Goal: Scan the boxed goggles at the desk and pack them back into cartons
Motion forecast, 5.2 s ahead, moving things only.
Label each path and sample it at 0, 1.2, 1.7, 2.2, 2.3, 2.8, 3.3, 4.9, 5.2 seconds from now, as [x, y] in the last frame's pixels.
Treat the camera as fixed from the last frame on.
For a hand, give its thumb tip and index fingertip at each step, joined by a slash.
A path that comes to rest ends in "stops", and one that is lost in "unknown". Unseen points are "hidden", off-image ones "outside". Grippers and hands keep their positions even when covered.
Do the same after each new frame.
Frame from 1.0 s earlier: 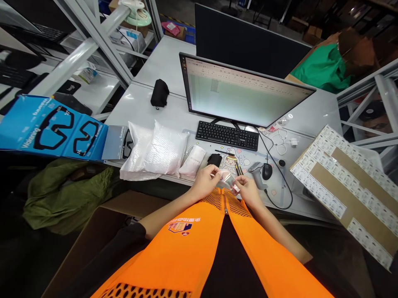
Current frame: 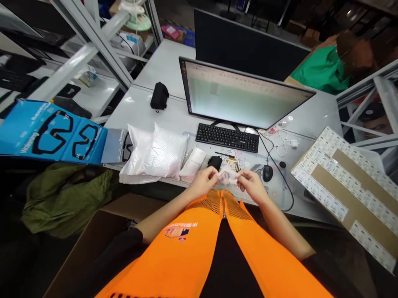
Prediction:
pale pink lens sleeve: [228, 175] [227, 167] [227, 165] [228, 165] [228, 166] [228, 165] [219, 170] [234, 173] [226, 175]
white drawstring pouch: [193, 163] [193, 163] [193, 163] [193, 163] [193, 163] [193, 163] [195, 161] [194, 175] [199, 179]
right hand: [235, 173]/[238, 176] [234, 175]/[234, 171] [233, 169]/[235, 167] [233, 166]/[236, 168] [235, 167]/[237, 169] [225, 173]/[230, 159] [230, 168]/[234, 173] [250, 187]/[241, 188] [242, 179]/[229, 166]

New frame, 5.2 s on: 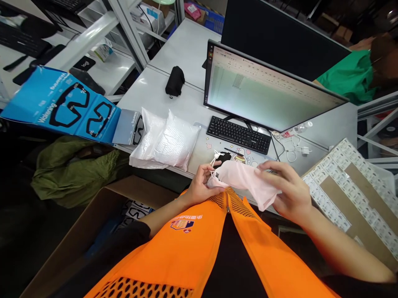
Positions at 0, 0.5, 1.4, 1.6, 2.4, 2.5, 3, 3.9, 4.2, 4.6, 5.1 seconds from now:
pale pink lens sleeve: [248, 180] [256, 179] [249, 170] [247, 173] [241, 175] [240, 175] [225, 176] [213, 185] [213, 186] [211, 186] [216, 178]
white drawstring pouch: [215, 178] [217, 182] [211, 175] [208, 182] [204, 181] [204, 182] [203, 182] [198, 183] [198, 181] [200, 178] [203, 177]
left hand: [225, 190]/[212, 173] [223, 194]/[214, 175] [207, 164]/[207, 160] [204, 175]/[210, 177] [198, 185]/[204, 180] [203, 189]/[205, 181] [202, 189]/[203, 185] [205, 194]/[209, 185] [198, 185]/[202, 181] [198, 178]/[202, 175] [200, 174]/[203, 171]
right hand: [263, 185]/[255, 171] [273, 189]/[266, 177] [262, 178]/[258, 177] [257, 180]/[255, 183] [251, 181]/[250, 182] [250, 181]/[249, 182] [235, 182]/[233, 181] [231, 190]/[226, 190] [233, 193]/[227, 193] [224, 193]/[222, 194] [227, 185]/[222, 185]

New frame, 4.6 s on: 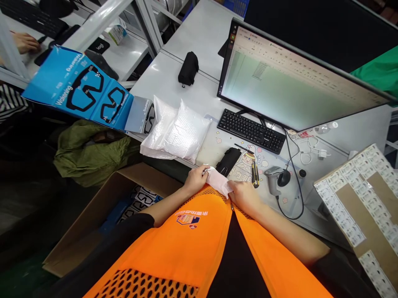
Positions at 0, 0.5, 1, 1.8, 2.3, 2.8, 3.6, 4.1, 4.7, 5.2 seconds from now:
pale pink lens sleeve: [220, 181] [225, 174] [223, 167] [227, 170] [228, 166] hidden hidden hidden hidden hidden
white drawstring pouch: [208, 172] [212, 171] [210, 162] [213, 166] [222, 159] [221, 161] [227, 165] [227, 164] [218, 165] [218, 166]
left hand: [207, 172]/[210, 169] [209, 168]/[212, 165] [214, 168]/[213, 174] [222, 175]/[217, 180] [223, 167]/[218, 174] [227, 172]/[221, 178] [218, 168]/[214, 172] [223, 165]/[220, 163] [217, 164]/[218, 166] [216, 166]/[219, 167]
right hand: [232, 190]/[230, 190] [236, 182]/[231, 181] [225, 174]/[230, 182] [230, 172]/[232, 175] [227, 168]/[235, 172] [231, 170]/[235, 168] [232, 171]/[236, 172] [236, 165]/[237, 168] [218, 169]/[220, 170] [221, 166]/[224, 169]

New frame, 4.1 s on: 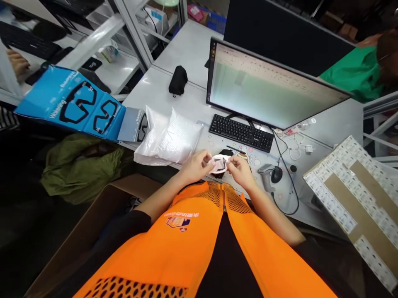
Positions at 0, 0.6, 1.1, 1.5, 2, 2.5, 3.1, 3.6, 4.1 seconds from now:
white drawstring pouch: [218, 164] [211, 168] [213, 169] [218, 169] [220, 168] [241, 173] [246, 175] [246, 172] [231, 176]
left hand: [214, 165]/[212, 164] [210, 167]/[212, 169] [209, 168]/[212, 169] [212, 166]/[213, 169] [218, 168]/[217, 158] [229, 169]/[234, 161] [231, 175]/[233, 176] [228, 173]/[230, 172] [221, 163]/[218, 165]
right hand: [226, 164]/[228, 168] [211, 171]/[214, 172] [214, 168]/[217, 171] [215, 177]/[216, 163] [222, 167]/[222, 169] [239, 172]/[240, 175] [247, 176]/[246, 185] [243, 172]/[243, 182] [223, 176]/[225, 167]

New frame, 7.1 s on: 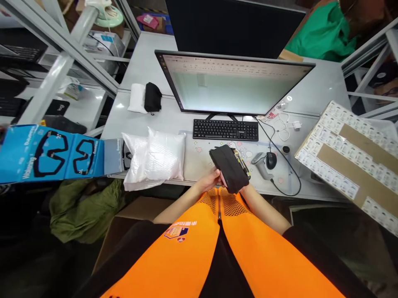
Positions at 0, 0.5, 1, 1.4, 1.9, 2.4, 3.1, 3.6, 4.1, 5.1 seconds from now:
black zippered goggle case: [229, 168] [229, 169] [228, 171] [226, 172] [221, 161] [220, 157] [222, 170] [223, 170] [221, 168] [215, 166]
left hand: [220, 169]/[228, 169] [231, 182]/[227, 156] [230, 177]/[229, 158] [228, 167]/[228, 162] [219, 149]/[221, 155] [206, 146]/[219, 148] [214, 167]/[222, 165] [218, 167]/[226, 164] [219, 166]/[220, 159] [209, 161]/[218, 161]

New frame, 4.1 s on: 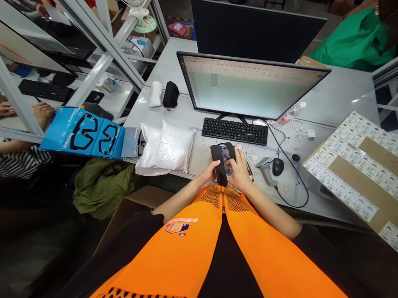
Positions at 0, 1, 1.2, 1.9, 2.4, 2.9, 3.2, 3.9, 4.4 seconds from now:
black zippered goggle case: [221, 162] [216, 160] [216, 159] [200, 158] stops
grey pouch with blue drawstring: [228, 161] [230, 162] [236, 159] [227, 160] [229, 166] [228, 162] [231, 161] [230, 165] [231, 167]
left hand: [220, 161]/[223, 156] [212, 155]/[221, 157] [209, 156]/[217, 158] [218, 152]/[219, 153] [228, 164]/[226, 167] [226, 168]/[223, 172] [228, 170]/[224, 170] [223, 168]/[225, 165] [228, 164]/[225, 162]
right hand: [225, 171]/[225, 166] [240, 163]/[237, 162] [244, 164]/[242, 162] [232, 172]/[230, 173] [238, 159]/[238, 167] [237, 163]/[240, 166] [242, 162]/[244, 166] [237, 169]/[236, 166] [234, 166]/[234, 163]

